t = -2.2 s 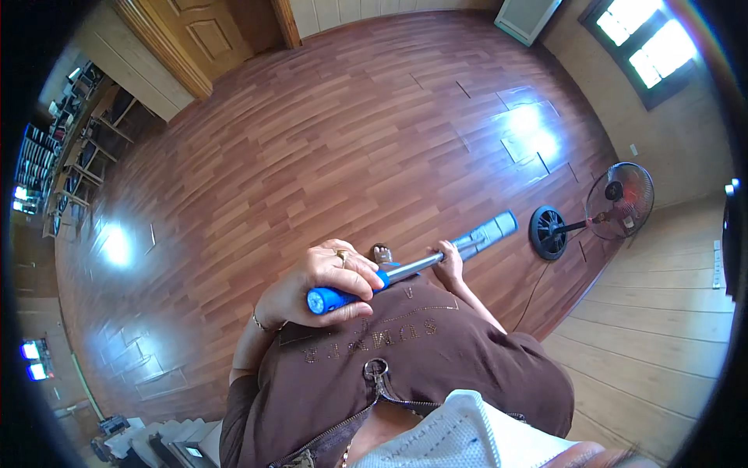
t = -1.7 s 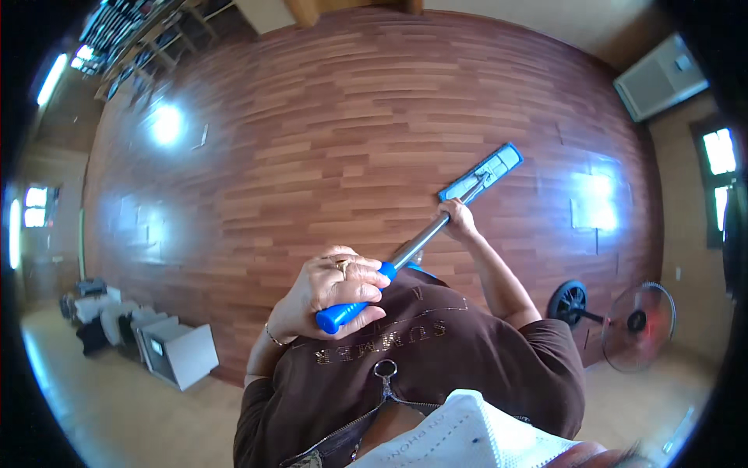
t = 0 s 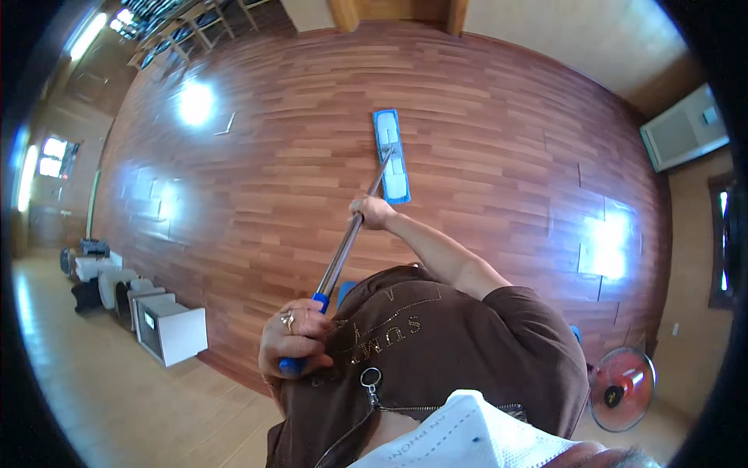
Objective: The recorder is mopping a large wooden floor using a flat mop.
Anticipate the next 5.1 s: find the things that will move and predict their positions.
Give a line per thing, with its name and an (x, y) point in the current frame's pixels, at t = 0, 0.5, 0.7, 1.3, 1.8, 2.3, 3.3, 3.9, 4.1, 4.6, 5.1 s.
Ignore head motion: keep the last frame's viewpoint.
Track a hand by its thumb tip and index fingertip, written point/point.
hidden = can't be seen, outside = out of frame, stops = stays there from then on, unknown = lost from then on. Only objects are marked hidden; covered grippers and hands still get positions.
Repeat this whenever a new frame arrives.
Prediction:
blue flat mop with metal handle: (354, 227) (445, 173) (463, 171) (448, 163) (465, 117) (389, 98) (283, 185) (355, 84) (393, 67) (457, 60) (461, 59)
left hand: (337, 364)/(323, 351) (378, 235)/(376, 216) (386, 189)/(384, 174) (367, 116)/(364, 109) (396, 81)/(396, 69) (328, 96)/(318, 93) (292, 235)/(253, 228) (348, 86)/(336, 81) (382, 66)/(374, 59) (429, 48)/(424, 44) (411, 17)/(411, 15)
right hand: (352, 222)/(356, 219) (436, 178)/(447, 179) (461, 181)/(467, 183) (457, 192)/(460, 194) (471, 151)/(472, 148) (400, 127)/(399, 125) (304, 215)/(302, 215) (357, 113)/(358, 112) (384, 93)/(390, 93) (458, 85)/(464, 85) (474, 95)/(478, 95)

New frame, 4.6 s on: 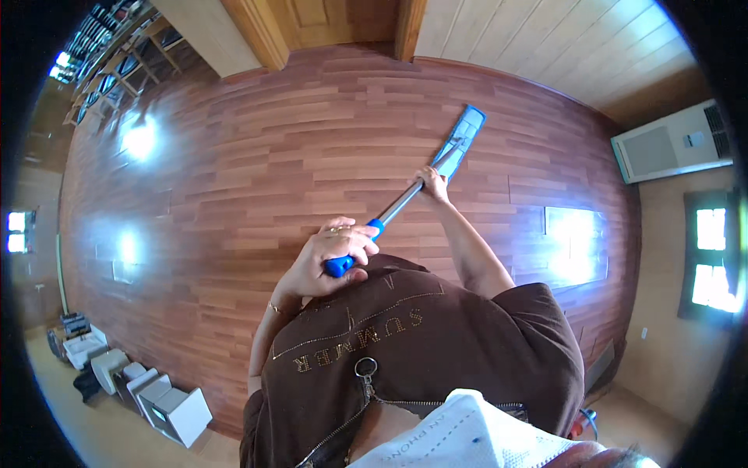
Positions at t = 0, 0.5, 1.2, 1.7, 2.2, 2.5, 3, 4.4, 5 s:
blue flat mop with metal handle: (409, 193) (414, 193) (392, 136) (318, 91) (286, 76) (340, 81) (386, 71) (195, 130) (204, 157)
left hand: (368, 280)/(360, 266) (334, 212)/(334, 198) (314, 133)/(305, 126) (256, 99)/(244, 92) (313, 94)/(298, 72) (325, 100)/(317, 58) (391, 108)/(389, 99) (211, 142)/(210, 141) (221, 169)/(219, 173)
right hand: (409, 186)/(416, 185) (429, 197)/(434, 198) (413, 155)/(416, 155) (330, 113)/(337, 109) (286, 103)/(286, 93) (323, 100)/(330, 92) (572, 57)/(550, 4) (202, 123)/(198, 117) (219, 130)/(213, 130)

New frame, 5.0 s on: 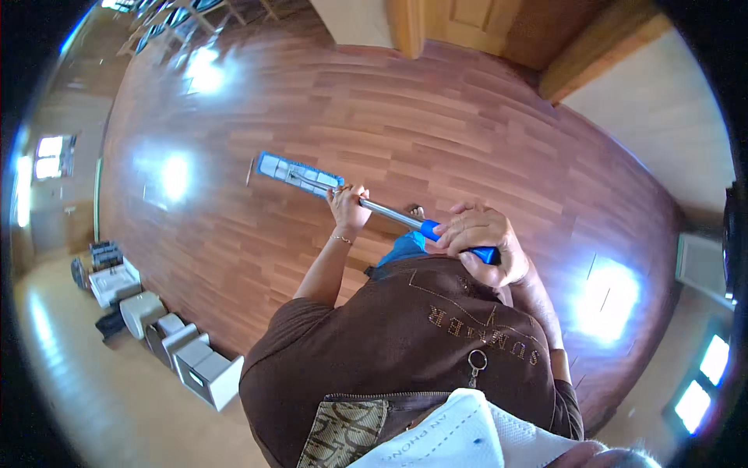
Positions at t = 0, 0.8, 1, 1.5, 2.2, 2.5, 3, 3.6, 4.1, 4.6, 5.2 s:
blue flat mop with metal handle: (374, 207) (536, 324) (547, 361) (509, 376) (335, 303) (303, 309) (309, 333) (394, 410) (429, 458) (405, 459) (319, 420)
left hand: (365, 194)/(362, 198) (533, 297)/(524, 291) (538, 340)/(532, 329) (502, 353)/(500, 349) (357, 265)/(345, 269) (318, 275)/(312, 279) (323, 300)/(315, 305) (416, 371)/(404, 369) (447, 430)/(444, 425) (416, 433)/(415, 430) (345, 380)/(335, 378)
right hand: (466, 259)/(458, 254) (519, 449)/(533, 441) outside outside (377, 412)/(378, 411) (341, 393)/(341, 394) (348, 412)/(349, 413) outside outside outside outside

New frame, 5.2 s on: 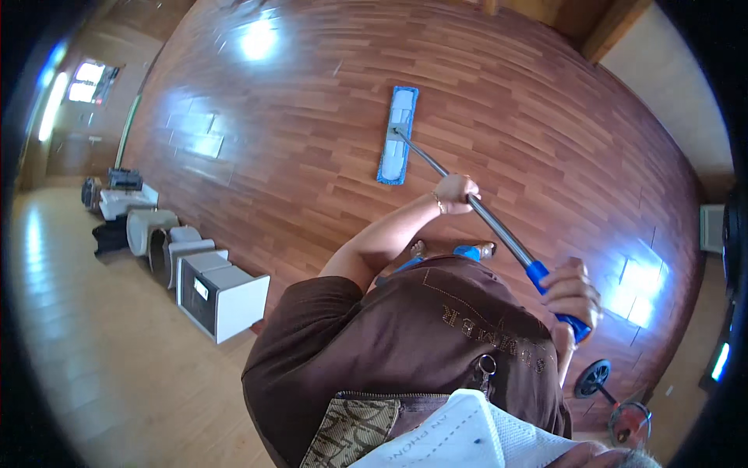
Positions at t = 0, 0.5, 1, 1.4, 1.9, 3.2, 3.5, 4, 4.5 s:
blue flat mop with metal handle: (478, 207) (393, 209) (370, 247) (395, 260) (503, 317) (471, 397) (422, 377) (355, 348) (360, 389)
left hand: (479, 199)/(465, 200) (399, 195)/(389, 200) (376, 233)/(368, 240) (400, 242)/(389, 248) (500, 287)/(488, 284) (485, 367)/(479, 361) (441, 336)/(437, 333) (381, 297)/(371, 304) (375, 337)/(371, 345)
right hand: (555, 327)/(554, 303) (458, 287)/(454, 274) (445, 299)/(441, 295) (473, 337)/(472, 337) (508, 443)/(519, 433) outside outside (389, 457)/(393, 449) outside

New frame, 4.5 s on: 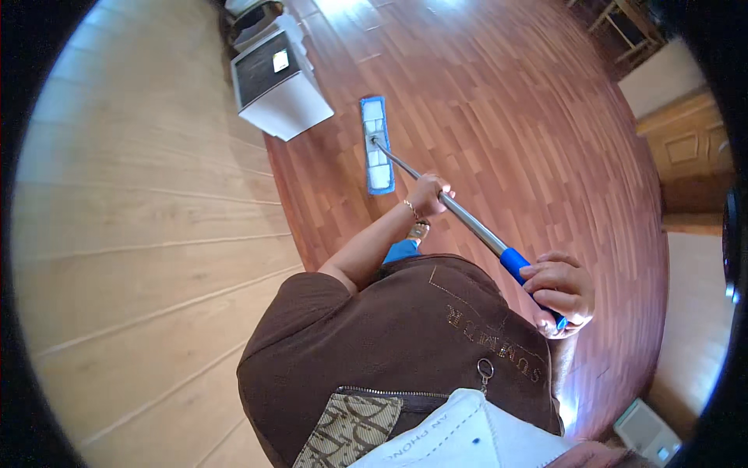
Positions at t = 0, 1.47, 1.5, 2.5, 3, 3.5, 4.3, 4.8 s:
blue flat mop with metal handle: (450, 204) (435, 232) (440, 232) (428, 222) (437, 193) (525, 232) (498, 336) (528, 356)
left hand: (451, 196)/(439, 199) (434, 213)/(422, 217) (440, 213)/(427, 217) (361, 329)/(356, 232) (312, 218)/(311, 203) (500, 163)/(499, 158) (557, 315)/(557, 308) (559, 349)/(564, 343)
right hand: (528, 312)/(541, 296) (503, 343)/(516, 337) (502, 348)/(515, 342) (416, 222)/(426, 210) (423, 198)/(425, 197) (496, 232)/(498, 230) (475, 323)/(467, 327) (503, 339)/(503, 343)

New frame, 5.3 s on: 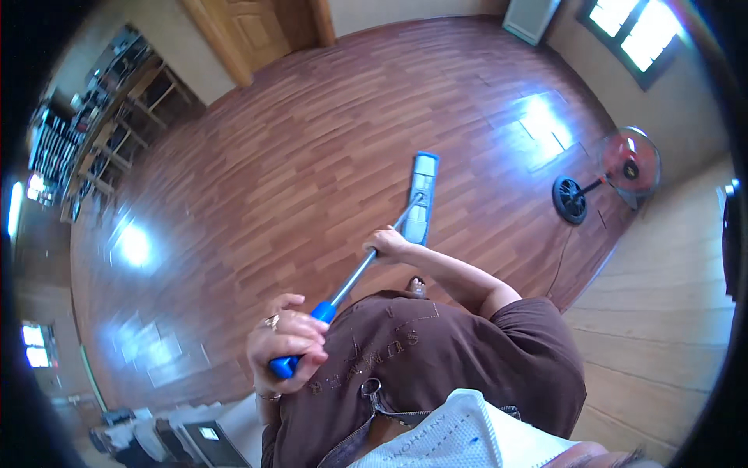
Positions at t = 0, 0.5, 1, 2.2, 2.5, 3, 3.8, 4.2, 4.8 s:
blue flat mop with metal handle: (367, 260) (294, 371) (338, 346) (445, 173) (439, 175) (440, 136) (333, 147) (301, 229) (310, 180)
left hand: (326, 359)/(320, 354) outside (385, 453)/(355, 446) (399, 164)/(403, 151) (387, 135)/(391, 128) (394, 93)/(394, 88) (364, 139)/(352, 128) (385, 170)/(355, 152) (368, 179)/(330, 148)
right hand: (373, 262)/(373, 257) (309, 355)/(304, 348) (340, 319)/(338, 312) (446, 193)/(448, 191) (439, 199)/(443, 200) (438, 168)/(439, 167) (334, 192)/(328, 189) (317, 279)/(309, 279) (318, 224)/(312, 226)

